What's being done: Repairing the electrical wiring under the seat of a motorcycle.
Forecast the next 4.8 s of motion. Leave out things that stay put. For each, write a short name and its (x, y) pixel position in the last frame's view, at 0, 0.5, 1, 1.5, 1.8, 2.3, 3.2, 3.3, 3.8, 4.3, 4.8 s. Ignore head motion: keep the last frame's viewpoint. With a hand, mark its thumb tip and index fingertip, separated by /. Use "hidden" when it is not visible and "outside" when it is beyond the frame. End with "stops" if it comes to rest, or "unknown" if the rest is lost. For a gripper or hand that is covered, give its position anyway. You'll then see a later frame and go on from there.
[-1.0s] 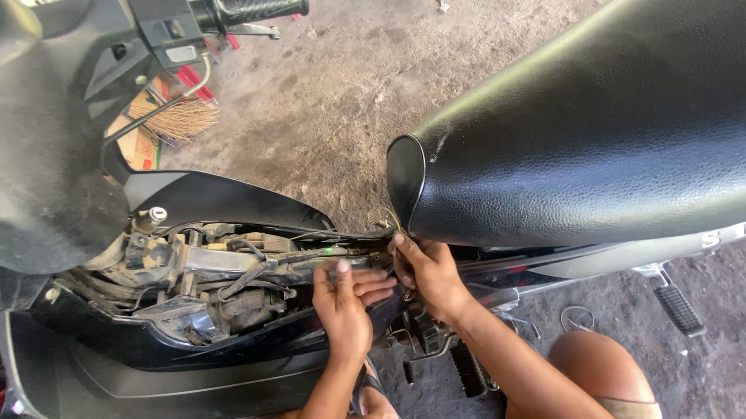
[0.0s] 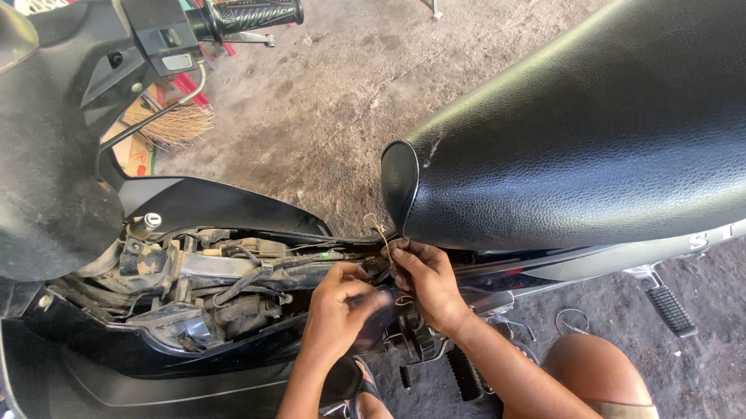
thin yellow wire: (386, 242) (371, 243) (361, 251) (360, 250) (363, 251) (369, 251) (367, 258) (364, 259) (365, 255) (353, 247) (378, 257)
left hand: (389, 302)/(374, 287) (378, 265)/(381, 268) (373, 273)/(375, 275) (379, 286)/(371, 284) (380, 285)/(370, 282) (376, 281)/(375, 276) (376, 285)/(372, 282) (377, 287)/(370, 281) (379, 285)/(375, 282) (351, 259)/(359, 262) (379, 277)/(373, 277)
right hand: (398, 250)/(392, 254) (389, 269)/(380, 254) (388, 279)/(388, 275) (390, 279)/(387, 274) (390, 278)/(388, 275) (390, 279)/(391, 277) (388, 281)/(386, 280) (388, 282)/(385, 281) (388, 285)/(387, 278) (383, 298)/(384, 294) (453, 276)/(448, 275)

